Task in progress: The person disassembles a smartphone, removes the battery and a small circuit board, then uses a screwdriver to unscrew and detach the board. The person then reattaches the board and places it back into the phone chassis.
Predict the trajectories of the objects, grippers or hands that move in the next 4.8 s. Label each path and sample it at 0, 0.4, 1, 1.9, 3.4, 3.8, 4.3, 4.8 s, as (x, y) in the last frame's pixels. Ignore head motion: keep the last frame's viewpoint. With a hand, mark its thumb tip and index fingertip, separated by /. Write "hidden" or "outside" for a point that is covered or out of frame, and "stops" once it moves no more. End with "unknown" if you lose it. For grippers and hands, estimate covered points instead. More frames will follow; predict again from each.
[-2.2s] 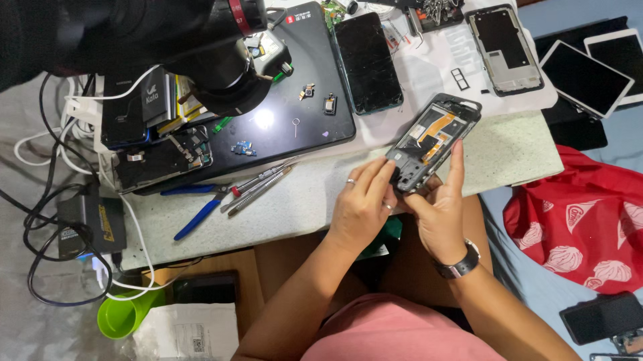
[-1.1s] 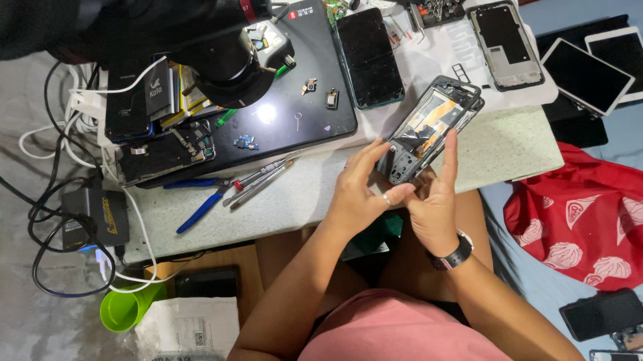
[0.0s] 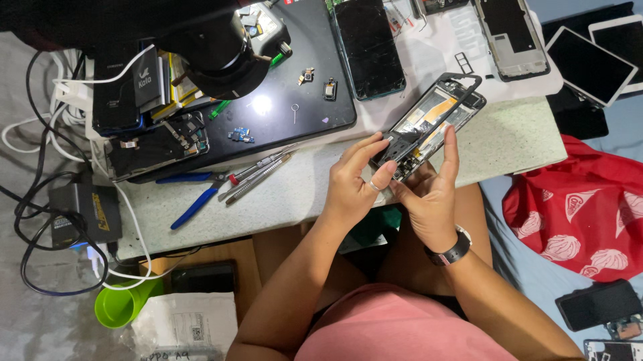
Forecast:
opened smartphone chassis with orange flex cables: (434, 132) (422, 138) (391, 152) (390, 151) (398, 158) (387, 163) stops
black plastic phone midframe: (425, 123) (427, 132) (398, 149) (390, 152) (399, 163) (411, 183) (407, 200) (408, 200)
left hand: (393, 165)/(384, 141) (397, 178)/(385, 145) (362, 192)/(362, 133) (359, 192)/(359, 134) (355, 194)/(376, 182) (346, 211)/(373, 209) (358, 185)/(358, 178) (354, 183)/(355, 174)
right hand: (393, 182)/(454, 128) (390, 181)/(446, 132) (392, 199)/(394, 160) (381, 168)/(378, 149) (437, 139)/(439, 99) (447, 170)/(448, 166) (444, 193)/(441, 190) (450, 200)/(439, 195)

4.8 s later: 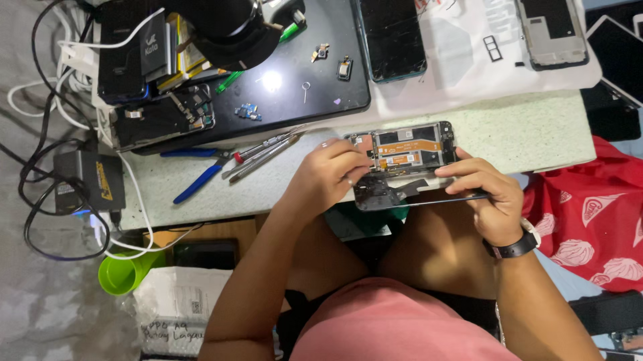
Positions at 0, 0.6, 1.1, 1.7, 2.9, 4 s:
black plastic phone midframe: (420, 193) (421, 195) (424, 198) (424, 198) (512, 85) (567, 9)
small black phone bottom board cover: (447, 143) (448, 145) (451, 145) (453, 146) (460, 146) (462, 146)
left hand: (366, 171)/(368, 162) (378, 171)/(376, 172) (382, 177)/(380, 177) (385, 177)/(382, 174) (368, 147)/(371, 140) (371, 147)/(376, 139)
right hand: (464, 196)/(454, 190) (466, 198)/(460, 194) (466, 198)/(460, 194) (469, 200)/(461, 194) (534, 153)/(510, 129) (572, 66)/(552, 57)

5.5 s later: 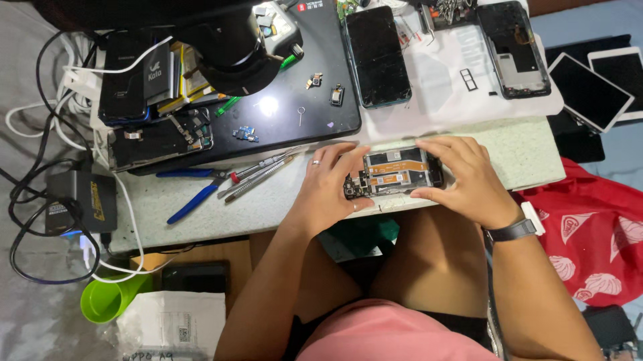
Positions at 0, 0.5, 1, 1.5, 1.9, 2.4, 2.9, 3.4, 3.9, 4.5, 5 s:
opened smartphone chassis with orange flex cables: (393, 171) (387, 167) (392, 166) (391, 165) (390, 162) (388, 105) (417, 97) (410, 100) (417, 96) (427, 93) (430, 93)
small black phone bottom board cover: (435, 167) (433, 166) (438, 164) (435, 161) (433, 161) (397, 162) (398, 149) (398, 154) (397, 153) (393, 156) (394, 156)
left hand: (369, 207)/(367, 148) (359, 189)/(348, 131) (372, 191)/(348, 141) (371, 195)/(357, 146) (365, 189)/(356, 142) (380, 166)/(360, 121) (382, 160)/(381, 131) (383, 159)/(384, 142) (376, 160)/(379, 155) stops
right hand: (414, 196)/(419, 141) (412, 195)/(414, 149) (412, 197)/(431, 118) (419, 194)/(435, 125) (432, 161)/(431, 130) (410, 160)/(419, 141) (410, 155)/(421, 113) (406, 162)/(416, 115) (406, 161)/(420, 113) (414, 155)/(429, 113) (414, 156)/(430, 113)

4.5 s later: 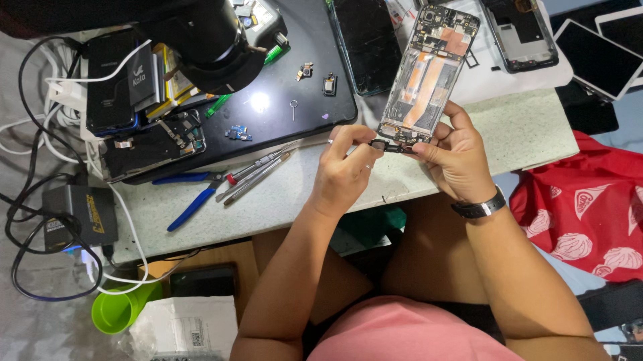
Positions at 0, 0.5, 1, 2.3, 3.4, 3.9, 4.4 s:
opened smartphone chassis with orange flex cables: (428, 77) (430, 77) (420, 80) (415, 81) (410, 85) stops
small black phone bottom board cover: (395, 147) (396, 147) (401, 140) (396, 141) (407, 145) stops
left hand: (379, 148)/(374, 152) (377, 151)/(377, 151) (376, 140)/(382, 129) (366, 136)/(371, 130) (389, 148)/(386, 145) (390, 145)/(387, 143) (387, 149)/(390, 138)
right hand: (417, 145)/(431, 98) (417, 146)/(432, 98) (413, 149)/(423, 95) (414, 151)/(421, 97) stops

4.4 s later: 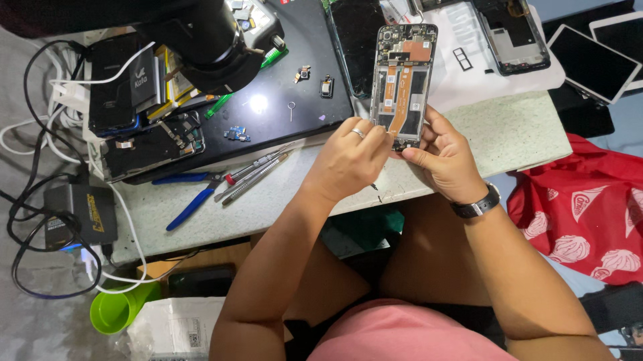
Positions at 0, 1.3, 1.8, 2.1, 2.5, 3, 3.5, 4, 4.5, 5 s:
opened smartphone chassis with orange flex cables: (402, 87) (404, 88) (410, 85) (412, 83) (413, 84) (411, 86) (416, 85) (419, 111) (408, 140) (410, 139)
small black phone bottom board cover: (402, 144) (362, 178) (362, 178) (362, 178) (362, 178) (362, 178) (362, 178) (362, 178) (362, 178) (354, 176)
left hand: (381, 149)/(383, 138) (368, 123)/(368, 119) (368, 129)/(367, 116) (369, 132)/(370, 120) (370, 134)/(373, 120) (371, 136)/(370, 120) (371, 135)/(367, 121) (355, 136)/(371, 114) (354, 170)/(362, 159) (344, 189)/(340, 172)
right hand: (407, 150)/(411, 101) (409, 149)/(413, 101) (412, 147)/(417, 99) (412, 148)/(418, 98) (412, 149)/(418, 98) (416, 149)/(414, 102) (418, 150)/(415, 107) (440, 131)/(450, 100) (444, 136)/(460, 104) (445, 135)/(460, 104)

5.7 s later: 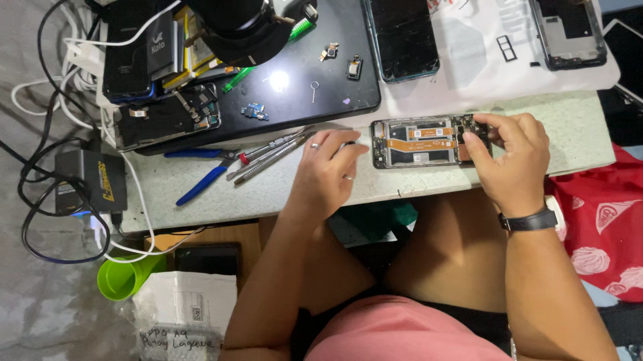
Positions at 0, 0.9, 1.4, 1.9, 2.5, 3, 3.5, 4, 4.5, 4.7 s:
slim metal pointed tool: (269, 162) (269, 162) (269, 162) (269, 162) (269, 162) (269, 162) (269, 162) (278, 159) (299, 161) (315, 148)
left hand: (353, 160)/(363, 149) (352, 164)/(376, 144) (359, 148)/(362, 142) (361, 148)/(358, 145) (368, 171)/(375, 161) (276, 151)/(275, 148) (221, 164)/(213, 163) (278, 170)/(273, 162) (293, 168)/(289, 164) (301, 165)/(301, 158)
right hand: (468, 136)/(477, 124) (372, 177)/(377, 165) (366, 145)/(373, 144) (362, 144)/(368, 141) (351, 268)/(348, 267) (400, 175)/(406, 163) (406, 168)/(411, 164) (410, 169)/(413, 164) (408, 175)/(411, 164) (405, 177)/(408, 164)

